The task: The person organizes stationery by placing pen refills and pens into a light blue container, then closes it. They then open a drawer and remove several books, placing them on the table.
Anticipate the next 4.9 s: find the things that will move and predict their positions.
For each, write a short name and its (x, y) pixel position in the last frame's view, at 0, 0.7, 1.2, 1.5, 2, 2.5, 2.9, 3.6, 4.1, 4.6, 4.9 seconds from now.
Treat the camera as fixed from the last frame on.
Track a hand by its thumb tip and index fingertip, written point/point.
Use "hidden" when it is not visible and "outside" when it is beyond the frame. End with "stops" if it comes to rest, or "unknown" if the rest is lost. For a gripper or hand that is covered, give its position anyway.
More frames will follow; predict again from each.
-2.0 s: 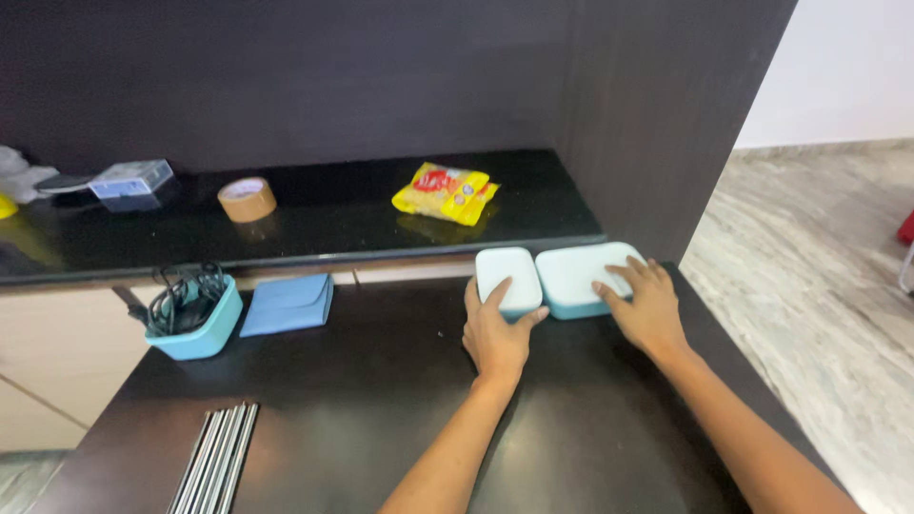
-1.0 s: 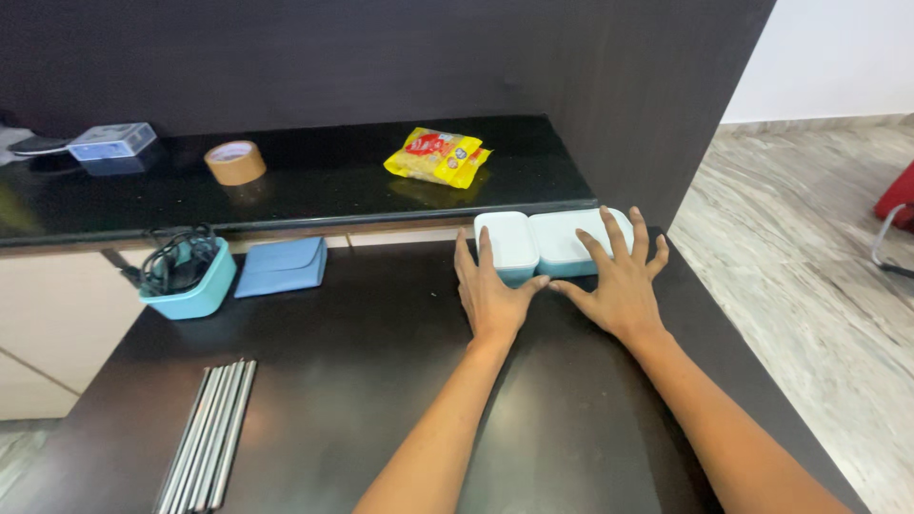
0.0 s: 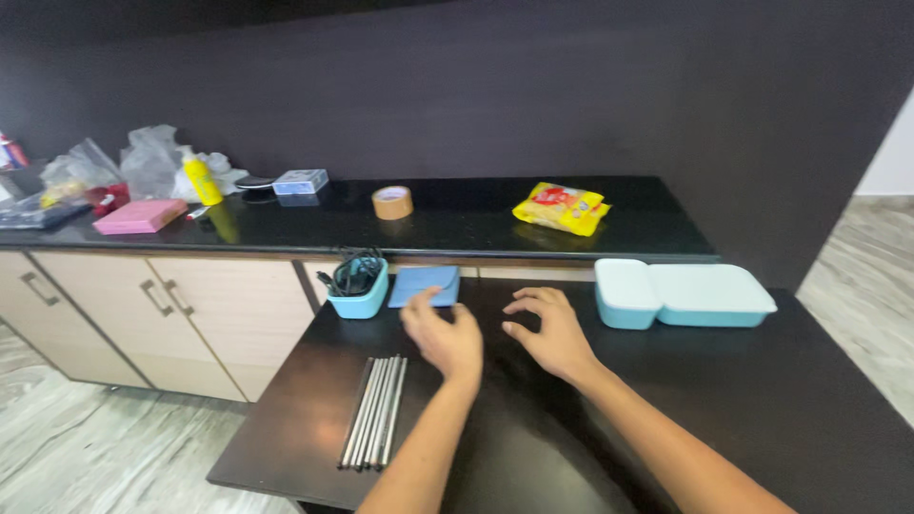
open light blue container of black cables: (358, 288) (360, 282) (369, 279) (448, 271) (541, 289) (554, 289) stops
blue flap pouch: (426, 283) (426, 283) (426, 283) (426, 283) (426, 283) (426, 283) (426, 283) (425, 288) (468, 288) (496, 291) (500, 295)
left hand: (458, 309)/(436, 291) (396, 291)/(315, 290) (388, 287)/(306, 287) (466, 284)/(392, 271) (568, 310)/(510, 295) (575, 317)/(526, 296) (502, 300)/(456, 273) (411, 302)/(400, 294) (448, 315)/(442, 302) (479, 326)/(478, 317) (469, 308)/(480, 296)
right hand: (509, 330)/(511, 311) (445, 321)/(445, 305) (457, 306)/(459, 289) (501, 300)/(498, 274) (562, 324)/(562, 287) (581, 322)/(594, 282) (566, 310)/(562, 300) (435, 317)/(448, 287) (458, 315)/(472, 282) (490, 328)/(489, 303) (501, 328)/(497, 301)

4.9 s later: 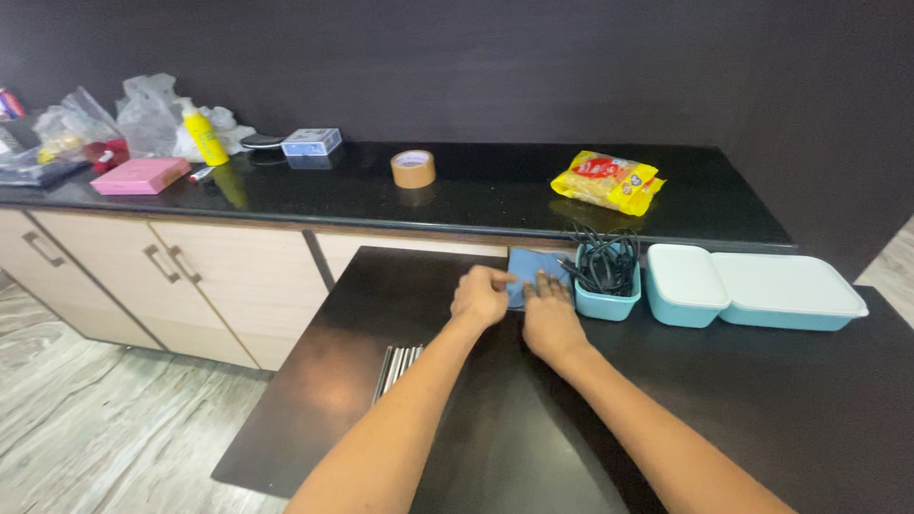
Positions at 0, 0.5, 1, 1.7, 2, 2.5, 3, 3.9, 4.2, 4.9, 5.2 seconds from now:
bunch of striped pencils: (398, 368) (398, 368) (397, 396) (446, 301) (456, 282) (460, 279) (466, 276) stops
left hand: (502, 290)/(515, 276) (380, 338)/(363, 338) (386, 397)/(380, 388) (437, 300)/(432, 290) (448, 274)/(445, 268) (449, 271)/(445, 268) (453, 273)/(449, 271) (450, 272)/(446, 272) (452, 272)/(445, 273) (488, 298)/(484, 296) (675, 356)/(675, 341)
right hand: (536, 312)/(532, 282) (443, 379)/(446, 354) (395, 418)/(403, 369) (440, 312)/(450, 283) (446, 299)/(456, 272) (451, 290)/(461, 264) (453, 294)/(463, 264) (468, 322)/(477, 298) (467, 325)/(479, 294) (541, 358)/(551, 353) (693, 439)/(712, 447)

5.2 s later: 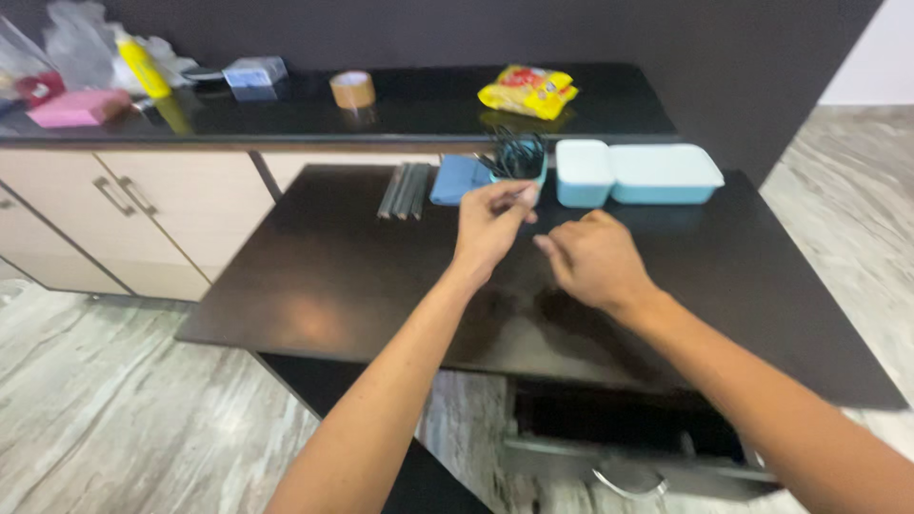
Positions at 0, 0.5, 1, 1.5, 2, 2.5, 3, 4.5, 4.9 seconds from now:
purple paperback book: hidden hidden hidden hidden (627, 372) (708, 416) outside (357, 289) (341, 276)
left hand: (534, 194)/(538, 186) (709, 367)/(708, 370) (618, 381)/(594, 345) (609, 336)/(587, 326) (629, 320)/(601, 301) (647, 370)/(646, 363) (725, 443)/(709, 475) (353, 253)/(325, 236) (334, 240)/(311, 225)
right hand: (541, 248)/(557, 255) (696, 376)/(718, 389) (688, 385)/(694, 368) (637, 333)/(666, 309) (644, 344)/(674, 305) (744, 404)/(732, 405) outside (386, 276)/(401, 278) (365, 264)/(382, 264)

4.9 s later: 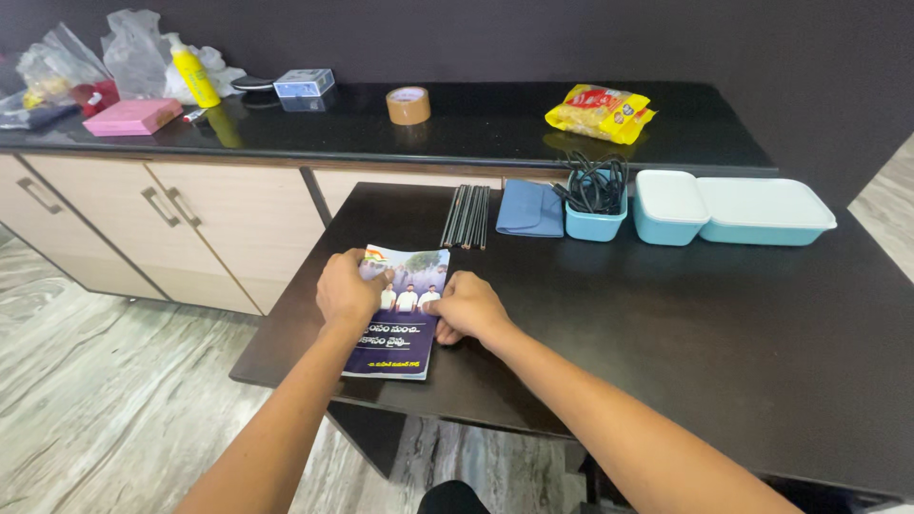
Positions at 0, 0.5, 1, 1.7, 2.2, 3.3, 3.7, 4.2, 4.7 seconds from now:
purple paperback book: (397, 314) (385, 313) (382, 302) stops
white SLM mixer truck brochure: hidden hidden hidden hidden hidden (747, 446) (743, 474) (732, 457) (771, 469)
left hand: (391, 274)/(367, 255) (387, 276)/(385, 263) (559, 299)/(556, 293) outside (726, 461)/(691, 423) (710, 400)/(649, 364) (711, 394)/(663, 359) (660, 400)/(621, 371) (658, 388)/(624, 372)
right hand: (427, 304)/(446, 305) (427, 304)/(437, 312) (552, 317)/(547, 317) outside (757, 437)/(768, 402) (791, 416)/(799, 395) (817, 437)/(811, 423) (798, 421)/(800, 414) (857, 441)/(853, 426)

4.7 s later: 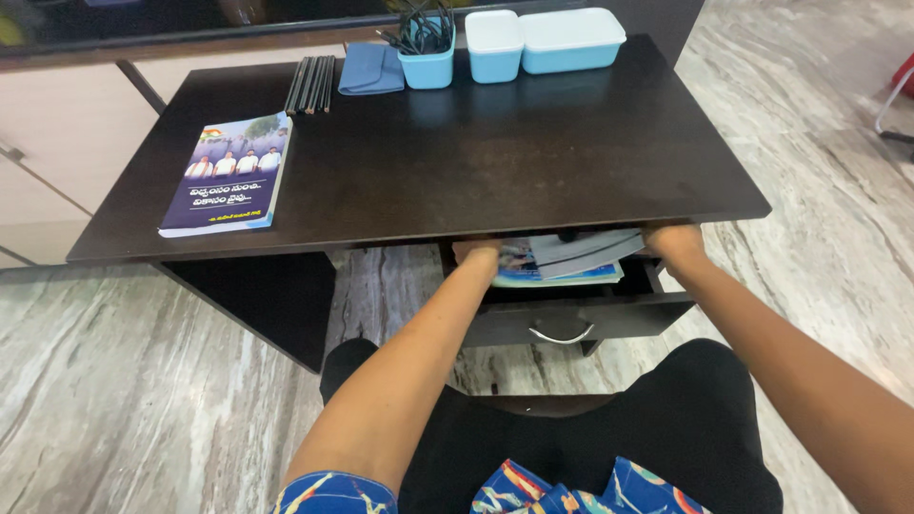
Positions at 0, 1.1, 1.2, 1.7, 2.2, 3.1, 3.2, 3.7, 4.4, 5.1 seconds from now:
white SLM mixer truck brochure: (586, 251) (547, 269) (539, 255) (413, 178) (300, 134) (293, 168) stops
stack of blue and green photo leaflets: (554, 271) (532, 272) (532, 272) (532, 272) (532, 272) (532, 272) (532, 272) (532, 272) (532, 272) (546, 252)
left hand: (500, 213)/(476, 209) (346, 313)/(412, 292) (304, 299)/(381, 274) (229, 214)/(270, 190) (223, 148)/(228, 136) (238, 175)/(218, 153) (235, 166)/(215, 144) (328, 102)/(328, 96) (523, 256)/(538, 259) (492, 230)/(475, 222)
right hand: (644, 213)/(643, 204) (635, 231)/(625, 233) (616, 220)/(610, 225) (542, 126)/(529, 126) (362, 183)/(364, 134) (340, 151)/(374, 181) (332, 145)/(380, 178) (358, 127)/(391, 139) (599, 298)/(612, 296) (574, 221)/(592, 196)

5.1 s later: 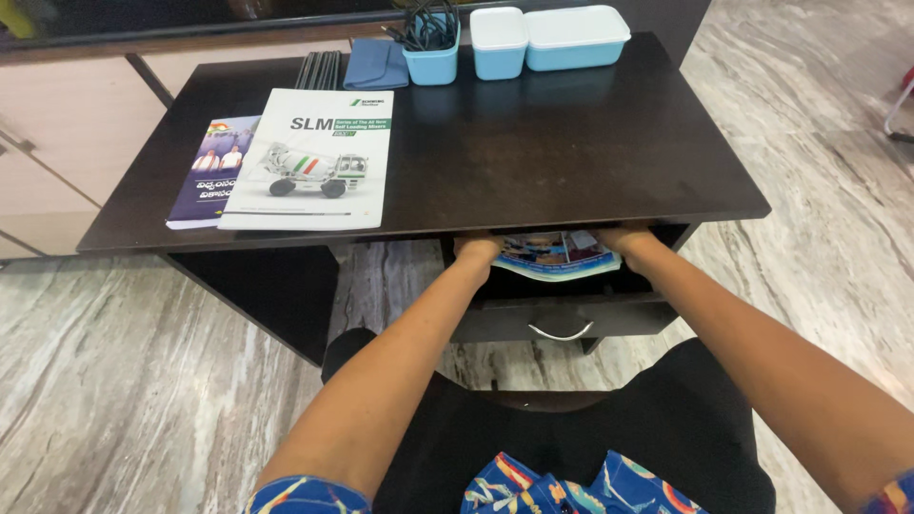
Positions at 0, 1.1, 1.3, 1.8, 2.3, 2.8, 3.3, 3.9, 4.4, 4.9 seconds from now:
stack of blue and green photo leaflets: (554, 256) (795, 244) (777, 214) (413, 112) (342, 171) (342, 169) (333, 166) stops
stack of red booklets: hidden (498, 235) (498, 235) (498, 235) (498, 235) (498, 235) (498, 235) (498, 235) (498, 235) (549, 218)
left hand: (501, 232)/(485, 224) (571, 295)/(656, 270) (529, 223)/(600, 204) (339, 112)/(345, 103) (281, 154)/(275, 137) (303, 111)/(291, 91) (473, 117)/(483, 110) (591, 298)/(630, 274) (532, 249)/(513, 225) (517, 214)/(489, 203)
right hand: (583, 226)/(601, 202) (860, 242)/(807, 239) (827, 191)/(776, 176) (464, 111)/(465, 97) (376, 148)/(394, 159) (393, 146)/(411, 148) (466, 132)/(469, 119) (628, 284)/(624, 285) (584, 244)/(594, 230) (578, 210)/(594, 200)

